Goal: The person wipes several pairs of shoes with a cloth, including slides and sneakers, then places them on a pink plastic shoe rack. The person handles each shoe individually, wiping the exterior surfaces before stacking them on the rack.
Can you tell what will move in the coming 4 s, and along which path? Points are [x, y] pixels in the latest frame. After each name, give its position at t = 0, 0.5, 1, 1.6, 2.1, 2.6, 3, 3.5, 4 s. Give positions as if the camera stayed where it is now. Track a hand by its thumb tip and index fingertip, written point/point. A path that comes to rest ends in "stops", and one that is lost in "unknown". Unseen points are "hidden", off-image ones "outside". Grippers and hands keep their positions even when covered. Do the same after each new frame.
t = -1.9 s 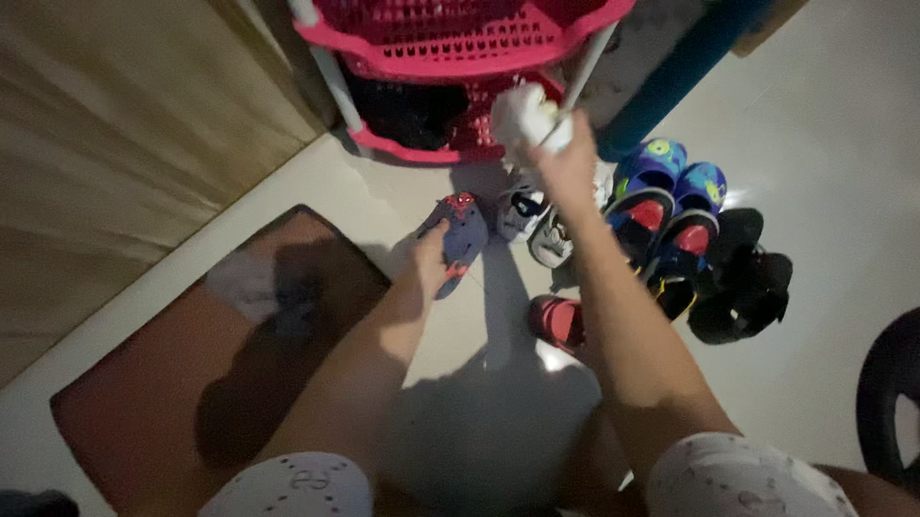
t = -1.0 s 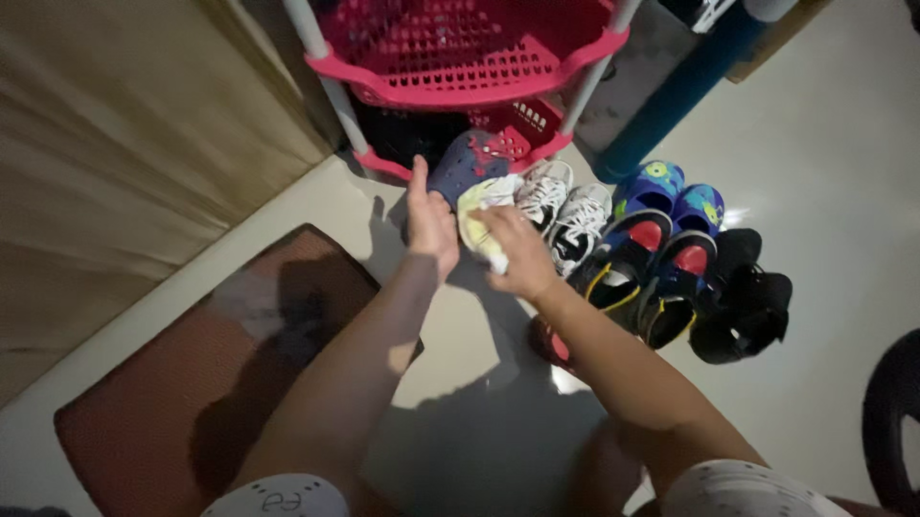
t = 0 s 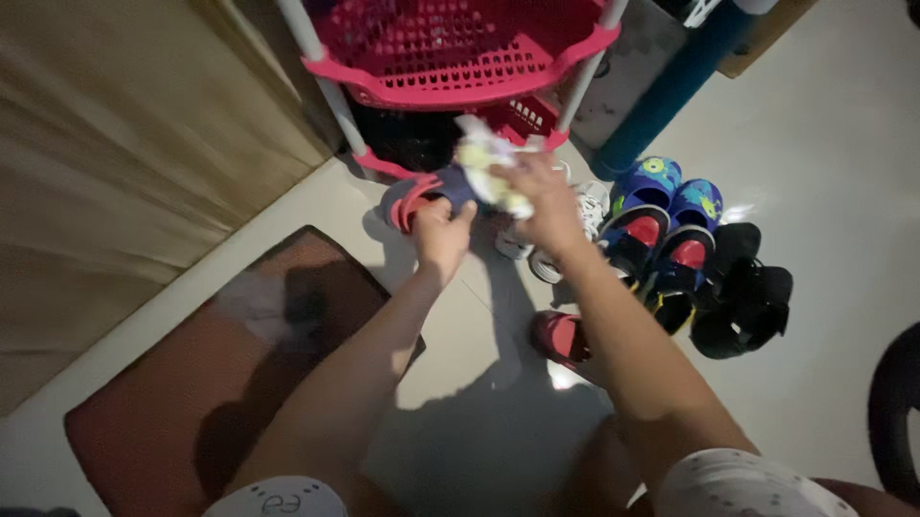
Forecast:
white and yellow cloth: [492, 167] [503, 160] [501, 150] [598, 102] [612, 93] [593, 98] [559, 204] [611, 139] [625, 142]
navy Spider-Man clog: [437, 195] [453, 187] [502, 209] [542, 186] [538, 170] [519, 180] [524, 131] [523, 130] [547, 139]
left hand: [473, 206]/[470, 217] [482, 208]/[476, 201] [470, 168]/[464, 208] [472, 152]/[531, 164] [457, 149]/[524, 153] [472, 142]/[511, 137] [516, 152]/[523, 151] [553, 190]/[546, 177] [555, 195]/[541, 178]
right hand: [515, 215]/[493, 173] [530, 188]/[505, 157] [543, 172]/[497, 142] [619, 160]/[610, 93] [599, 165]/[615, 104] [601, 159]/[616, 110] [565, 250]/[550, 205] [646, 201]/[614, 151] [639, 203]/[617, 143]

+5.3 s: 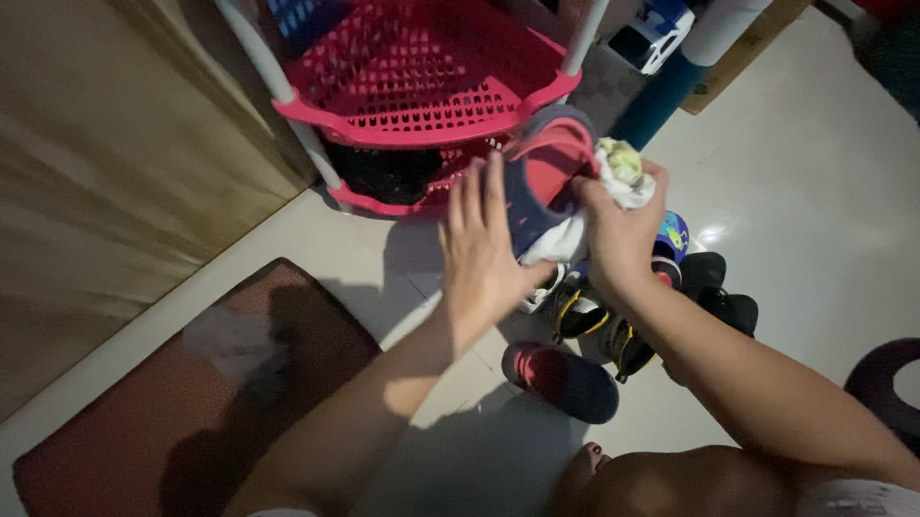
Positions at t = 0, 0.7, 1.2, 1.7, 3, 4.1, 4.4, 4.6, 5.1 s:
white and yellow cloth: [611, 184] [536, 173] [605, 233] [532, 230] [520, 177] [563, 230] [613, 161] [565, 165] [561, 166]
navy Spider-Man clog: [543, 178] [492, 191] [536, 188] [482, 156] [485, 179] [524, 180] [503, 202] [504, 207] [509, 217]
left hand: [553, 260]/[487, 152] [487, 245]/[456, 144] [495, 252]/[504, 157] [448, 214]/[440, 120] [508, 237]/[481, 180] [479, 244]/[494, 136] [472, 243]/[500, 148] [473, 228]/[512, 157] [469, 235]/[516, 170]
right hand: [583, 182]/[621, 161] [551, 230]/[558, 170] [607, 253]/[577, 215] [554, 288]/[518, 227] [548, 242]/[527, 228] [557, 248]/[537, 197] [623, 235]/[616, 162] [589, 223]/[562, 167] [597, 216]/[575, 169]

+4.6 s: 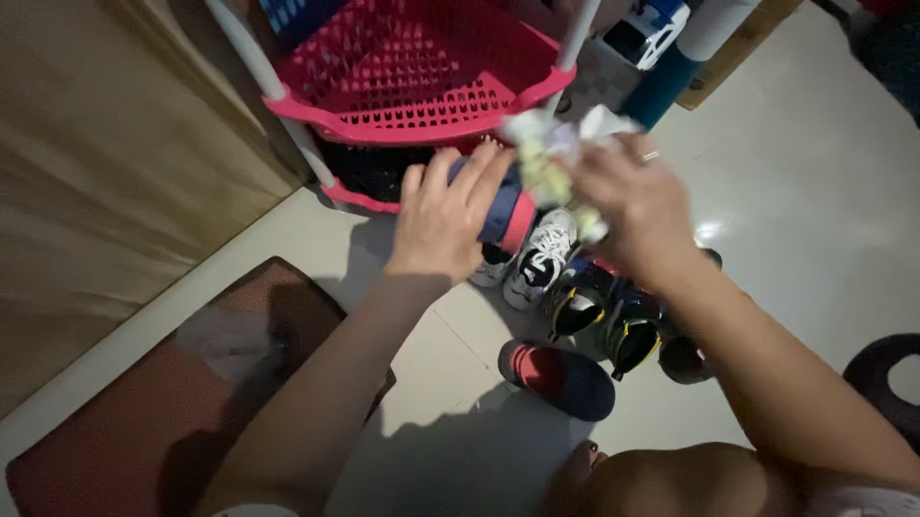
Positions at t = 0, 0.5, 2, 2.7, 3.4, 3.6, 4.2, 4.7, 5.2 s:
white and yellow cloth: [558, 161] [554, 162] [514, 245] [560, 205] [620, 180] [505, 240] [503, 242] [508, 245] [614, 189]
navy Spider-Man clog: [497, 204] [503, 214] [455, 158] [464, 206] [477, 211] [472, 192] [469, 192] [465, 190] [469, 208]
left hand: [466, 224]/[505, 153] [463, 232]/[508, 166] [470, 201]/[496, 191] [437, 174]/[489, 175] [449, 176]/[497, 175] [465, 183]/[508, 186] [479, 193]/[509, 194] [461, 179]/[498, 184] [439, 166]/[492, 171]
right hand: [583, 219]/[555, 162] [591, 211]/[567, 164] [503, 249]/[499, 204] [588, 231]/[573, 179] [605, 218]/[621, 163] [503, 309]/[506, 238] [488, 291]/[482, 215] [496, 290]/[502, 248] [619, 226]/[616, 173]

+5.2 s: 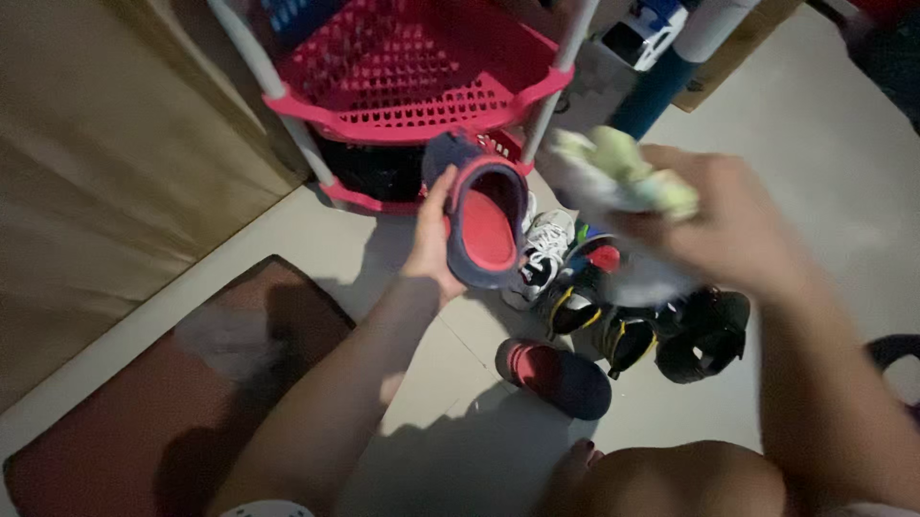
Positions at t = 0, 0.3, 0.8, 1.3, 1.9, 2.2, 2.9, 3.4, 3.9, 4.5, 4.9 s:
white and yellow cloth: [621, 194] [539, 261] [467, 257] [573, 195] [539, 196] [500, 265] [526, 301] [522, 350] [521, 346] [554, 367] [572, 361]
navy Spider-Man clog: [476, 210] [485, 197] [454, 173] [505, 204] [481, 163] [475, 181] [453, 198] [497, 240] [484, 208] [522, 134] [514, 136]
left hand: [447, 168]/[499, 173] [471, 179]/[511, 187] [441, 175]/[493, 176] [464, 171]/[526, 191] [467, 193]/[467, 182] [467, 215]/[500, 215] [433, 217]/[430, 186] [462, 249]/[443, 226] [473, 226]/[478, 231] [498, 139]/[489, 152] [490, 151]/[496, 161]
right hand: [625, 231]/[623, 178] [573, 300]/[527, 263] [557, 322]/[496, 318] [540, 238]/[572, 155] [525, 255]/[535, 214] [527, 320]/[525, 318] [511, 264]/[507, 243] [485, 298]/[486, 292] [482, 316]/[485, 310] [532, 328]/[522, 323] [551, 327]/[536, 319]

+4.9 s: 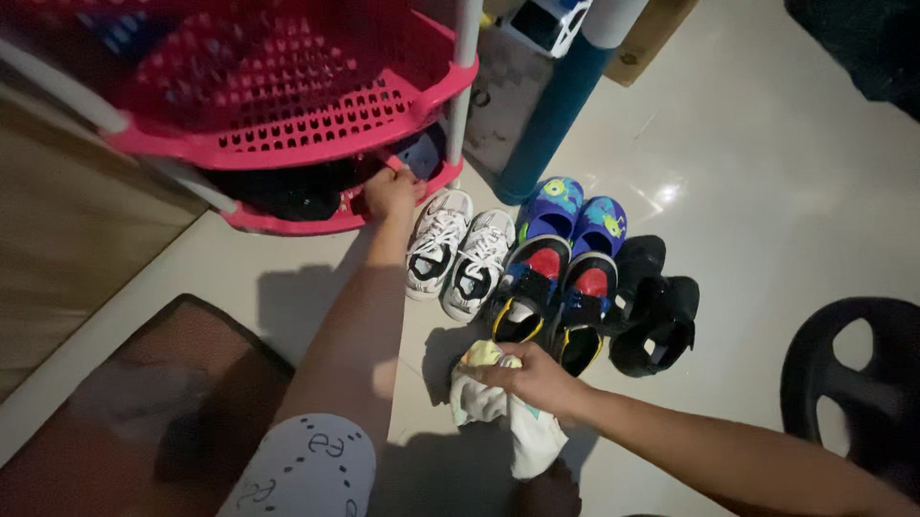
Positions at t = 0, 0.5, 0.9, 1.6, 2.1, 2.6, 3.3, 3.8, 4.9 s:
white and yellow cloth: [506, 408] [550, 262] [489, 276] [443, 287] [432, 240] [304, 312] [301, 342] [423, 312] [364, 246]
navy Spider-Man clog: [411, 161] [374, 210] [374, 210] [374, 210] [374, 210] [374, 210] [374, 210] [374, 210] hidden
grey clog with red strap: [493, 449] [493, 449] [488, 439] [375, 388] [317, 306] [235, 279] [208, 286] [247, 311] [307, 234]
white sneaker with black trim: [437, 244] [437, 244] [437, 244] [437, 244] [437, 244] [437, 244] [437, 244] [424, 249] [257, 385]
left hand: [405, 168]/[413, 178] [382, 224]/[378, 242] [491, 448]/[492, 439] [401, 358]/[378, 375] [306, 273]/[320, 286] [218, 254]/[308, 238] [187, 273]/[272, 249] [242, 279]/[281, 261] [313, 222]/[353, 202]
right hand: [478, 374]/[464, 364] [559, 249]/[553, 228] [494, 253]/[489, 224] [443, 264]/[436, 235] [434, 232]/[432, 199] [357, 360]/[303, 325] [350, 389]/[295, 372] [410, 311]/[392, 299] [406, 275]/[388, 233]

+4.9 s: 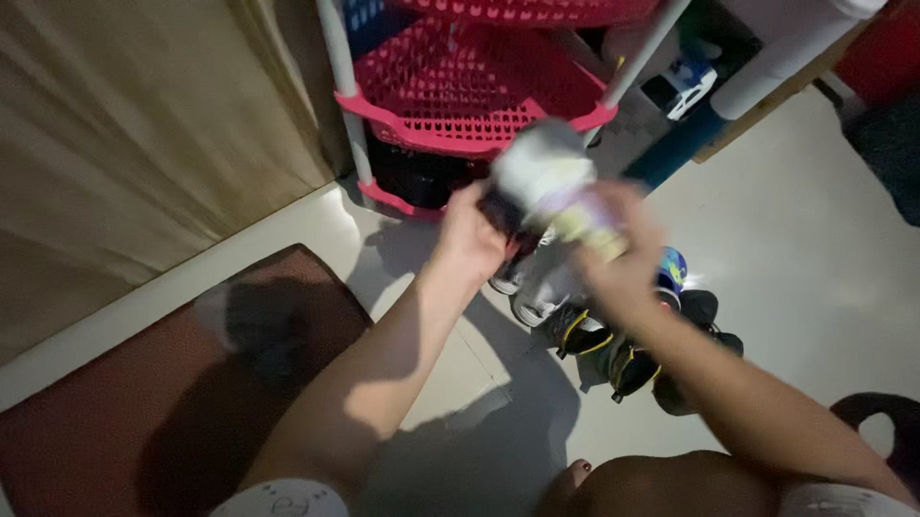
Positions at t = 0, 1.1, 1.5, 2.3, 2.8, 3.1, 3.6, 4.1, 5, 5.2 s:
white and yellow cloth: [558, 194] [614, 126] [613, 130] [583, 157] [636, 129] [513, 156] [563, 116] [584, 156] [580, 199] [615, 182]
grey clog with red strap: [529, 172] [491, 157] [499, 163] [488, 167] [505, 151] [452, 210] [490, 173] [482, 141] [527, 201] [563, 171]
left hand: [480, 180]/[512, 174] [526, 199]/[518, 195] [525, 204]/[520, 203] [509, 183]/[511, 161] [462, 149]/[490, 133] [453, 163]/[495, 146] [444, 156]/[503, 135] [433, 151]/[462, 126] [526, 255]/[518, 229] [547, 229]/[545, 163]
right hand: [578, 225]/[587, 186] [625, 164]/[634, 102] [620, 162]/[620, 112] [585, 212]/[588, 158] [639, 194]/[652, 130] [527, 253]/[499, 204] [565, 202]/[537, 141] [618, 202]/[620, 161] [543, 215]/[554, 166] [579, 188]/[587, 164]

